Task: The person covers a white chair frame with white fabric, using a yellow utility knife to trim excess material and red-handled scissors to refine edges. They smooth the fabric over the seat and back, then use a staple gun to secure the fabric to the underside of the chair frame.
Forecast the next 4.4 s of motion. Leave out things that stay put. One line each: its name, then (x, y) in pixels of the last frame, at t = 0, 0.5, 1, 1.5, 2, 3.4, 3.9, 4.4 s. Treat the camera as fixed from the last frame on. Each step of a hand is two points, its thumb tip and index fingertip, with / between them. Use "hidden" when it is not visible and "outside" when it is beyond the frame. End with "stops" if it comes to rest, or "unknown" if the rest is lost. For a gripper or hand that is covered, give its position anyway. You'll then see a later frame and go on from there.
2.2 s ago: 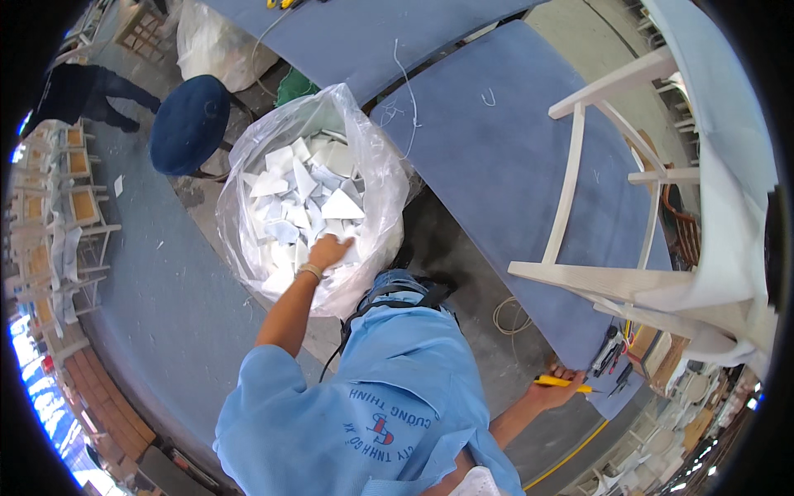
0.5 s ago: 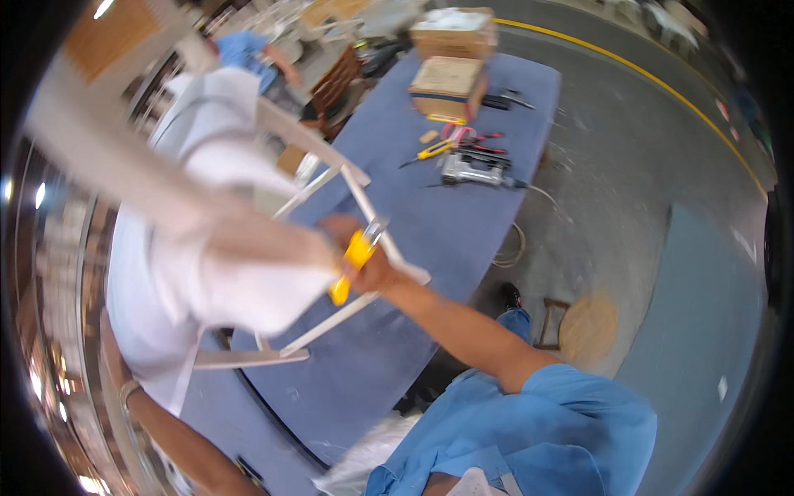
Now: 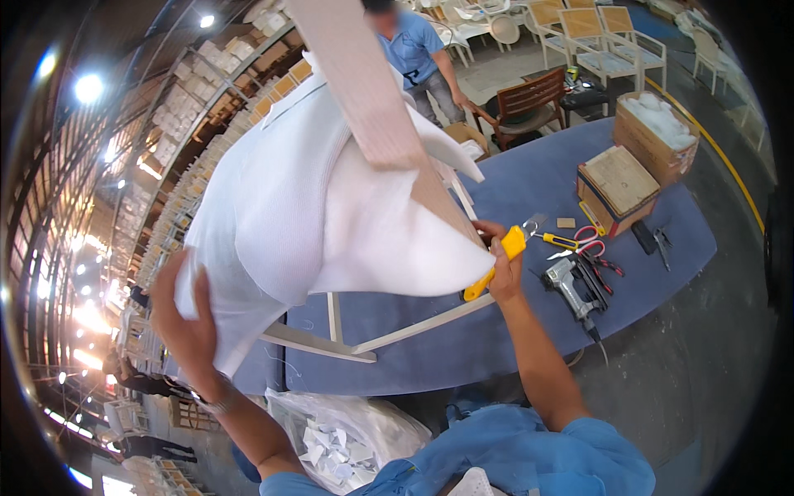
white wooden chair with cane back: (354, 223) (352, 200) (354, 210) (376, 209) (362, 240) (374, 244) (370, 237) (357, 244)
white fabric seat cover: (292, 205) (302, 181) (322, 210) (318, 199) (343, 235) (360, 227) (348, 232) (341, 240)
yellow utility knife: (499, 259) (543, 266) (526, 231) (560, 297) (490, 268) (486, 264) (491, 269) (449, 249)
left hand: (198, 273)/(181, 253) (317, 199)/(336, 171) (329, 196)/(345, 165) (406, 252)/(433, 206) (448, 212)/(450, 186) (459, 203)/(456, 181) (462, 195)/(453, 177) (464, 191)/(456, 173)
right hand: (494, 241)/(477, 224) (510, 268)/(509, 236) (490, 248)/(487, 227) (554, 304)/(563, 277) (482, 290)/(495, 246) (489, 278)/(490, 251) (483, 285)/(499, 257) (441, 263)/(455, 230)

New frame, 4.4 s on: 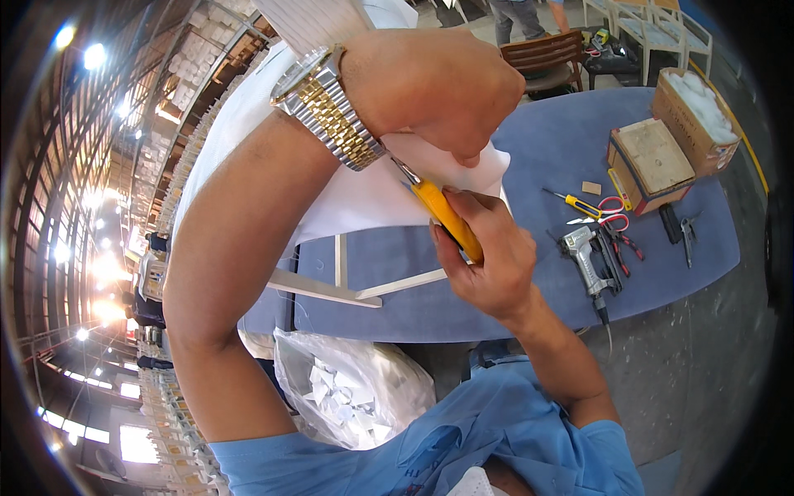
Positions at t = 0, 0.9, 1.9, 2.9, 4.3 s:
white wooden chair with cane back: (354, 192) (379, 191) (384, 178) (387, 129) (414, 147)
white fabric seat cover: (341, 186) (354, 194) (295, 163) stops
yellow utility knife: (440, 213) (488, 243) (593, 214) stops
left hand: (467, 145)/(460, 123) (456, 143)/(453, 123) (466, 326)/(464, 327) (323, 400)/(313, 405) unknown
right hand: (436, 226)/(450, 191) (489, 254)/(498, 225) (545, 172)/(537, 159) (548, 124)/(533, 114) (581, 129)/(565, 124)

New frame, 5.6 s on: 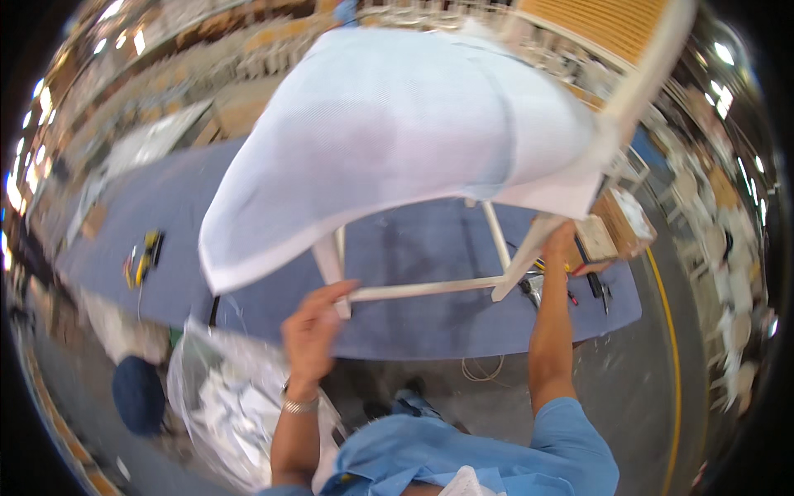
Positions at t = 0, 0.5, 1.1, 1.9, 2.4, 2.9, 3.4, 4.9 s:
white wooden chair with cane back: (422, 180) (432, 173) (387, 197) (420, 31) stops
white fabric seat cover: (397, 124) (387, 128) (345, 183) (482, 115) (431, 99) (435, 97) (450, 129) (458, 46)
yellow-handled screwdriver: hidden hidden hidden (546, 254) (546, 254) (546, 254) (546, 254) (580, 192)
left hand: (337, 311)/(346, 287) (336, 212)/(354, 211) (444, 341)/(434, 324) (502, 118)/(474, 75) (410, 47)/(357, 48) (420, 86)/(397, 45) unknown
right hand: (571, 211)/(554, 202) (569, 201)/(559, 195) (513, 135)/(507, 130) (572, 74)/(555, 65) (532, 60)/(514, 51) (559, 77)/(538, 61) (568, 74)/(559, 71) (578, 203)/(577, 204)

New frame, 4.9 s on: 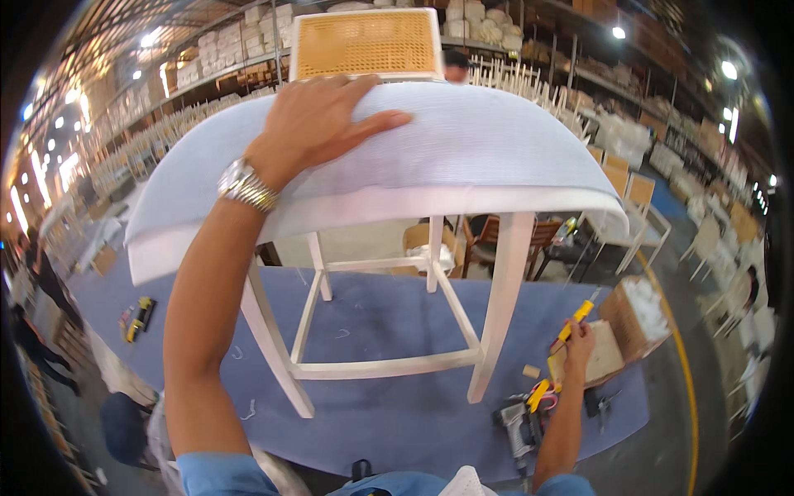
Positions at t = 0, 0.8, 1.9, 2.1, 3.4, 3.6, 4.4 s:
white fabric seat cover: (397, 149) (306, 102) (309, 108) (303, 115) (301, 97) (304, 96) (299, 115)
yellow-handled screwdriver: (572, 325) (383, 148) (386, 131) (396, 117) (421, 110) (426, 120) (455, 110)
left hand: (402, 129)/(382, 76) (400, 59)/(374, 54) (403, 62)/(381, 41) (401, 66)/(376, 50) (378, 121)/(400, 54) (384, 124)/(405, 56) (382, 123)/(391, 56)
right hand: (576, 326)/(576, 325) (446, 171)/(445, 139) (446, 138)/(417, 115) (461, 120)/(420, 105) (458, 113)/(438, 92) (458, 135)/(447, 110) (476, 119)/(448, 97)

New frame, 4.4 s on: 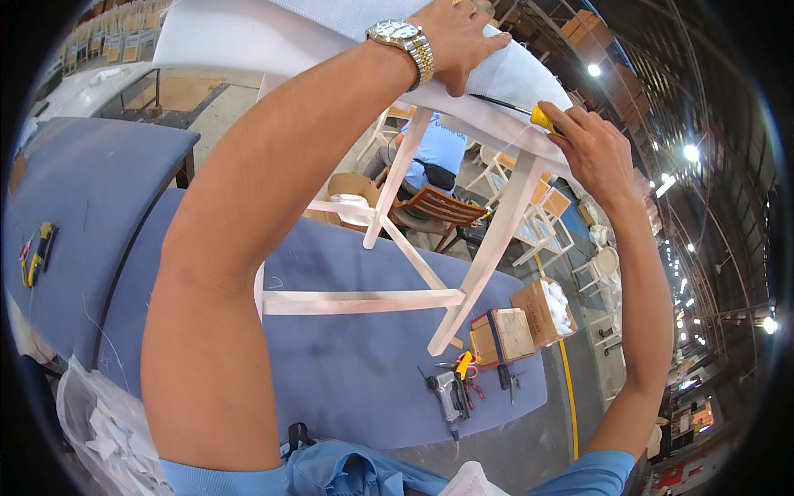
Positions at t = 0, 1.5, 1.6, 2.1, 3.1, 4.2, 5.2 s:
white fabric seat cover: (354, 25) (486, 313) (494, 312) (514, 294) (443, 269) (400, 256) (503, 262)
yellow-handled screwdriver: (540, 118) hidden hidden (405, 395) stops
left hand: (451, 83)/(495, 31) (432, 339)/(531, 284) (434, 344)/(532, 286) (505, 355)/(524, 279) (543, 350)/(568, 264) (426, 308)/(550, 257) (391, 313)/(520, 258)
right hand: (555, 136)/(544, 107) (396, 400)/(385, 374) (407, 388)/(393, 356) (471, 370)/(447, 319) (427, 327)/(408, 314) (425, 280)/(402, 269) (451, 393)/(437, 387)

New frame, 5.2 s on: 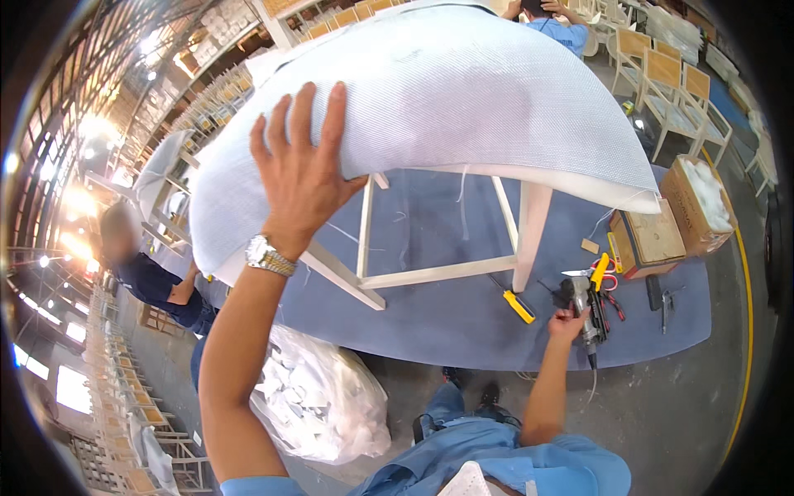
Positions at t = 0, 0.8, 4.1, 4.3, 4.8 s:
white fabric seat cover: (416, 99) (418, 92) (462, 135) (463, 137) (414, 99)
silver pneumatic staple gun: (586, 310) (506, 309) (571, 308) stops
red-handled scissors: (598, 277) (598, 277) (598, 277) (598, 277) (587, 257)
red and black pliers: (610, 308) (610, 308) (603, 288) (607, 310) (610, 318)
left hand: (349, 179)/(335, 92) (350, 174)/(332, 88) (307, 173)/(283, 122) (326, 169)/(294, 113) (387, 166)/(339, 94)
right hand: (587, 309)/(573, 303) (460, 305)/(470, 282) (597, 300)/(607, 291) (602, 315)/(610, 302) (594, 263)/(594, 251)

